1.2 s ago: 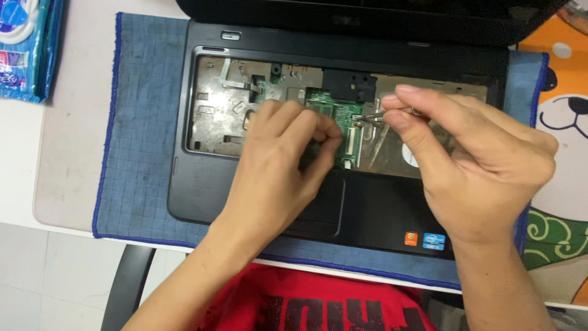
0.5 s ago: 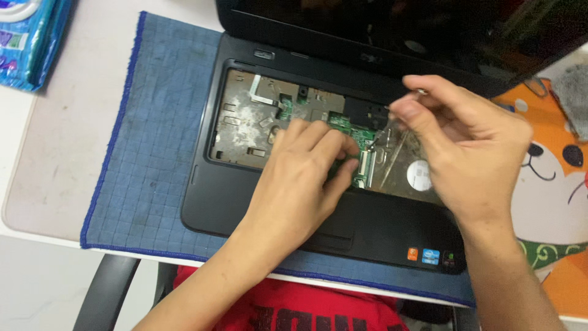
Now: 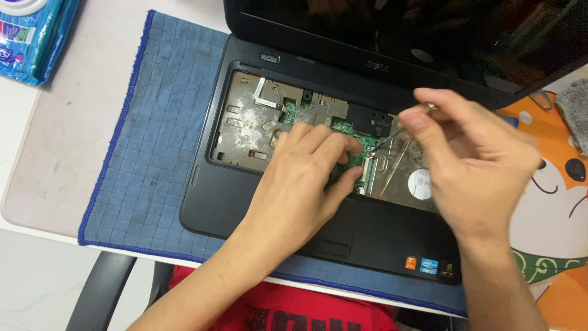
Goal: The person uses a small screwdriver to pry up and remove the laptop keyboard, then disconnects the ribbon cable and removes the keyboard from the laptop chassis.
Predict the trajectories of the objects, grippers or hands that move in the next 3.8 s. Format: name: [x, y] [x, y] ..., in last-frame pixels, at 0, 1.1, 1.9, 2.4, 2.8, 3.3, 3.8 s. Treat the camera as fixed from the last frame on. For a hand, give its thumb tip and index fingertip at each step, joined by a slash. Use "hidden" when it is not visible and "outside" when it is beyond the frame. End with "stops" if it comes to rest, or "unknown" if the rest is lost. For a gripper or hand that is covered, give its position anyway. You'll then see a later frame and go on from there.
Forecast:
small silver screwdriver: [401, 130] [406, 132] [416, 137] [425, 122] [475, 156] [446, 234] outside
left hand: [358, 175]/[357, 159] [359, 170]/[357, 159] [364, 168]/[359, 165] [180, 90]/[183, 89] [97, 95]/[103, 88] [282, 268]/[283, 193] [267, 177]/[261, 114]
right hand: [413, 109]/[422, 96] [418, 115]/[430, 98] [437, 121]/[451, 103] [473, 117]/[453, 124] [528, 129]/[497, 124] [455, 255]/[444, 233] [577, 235]/[582, 214]

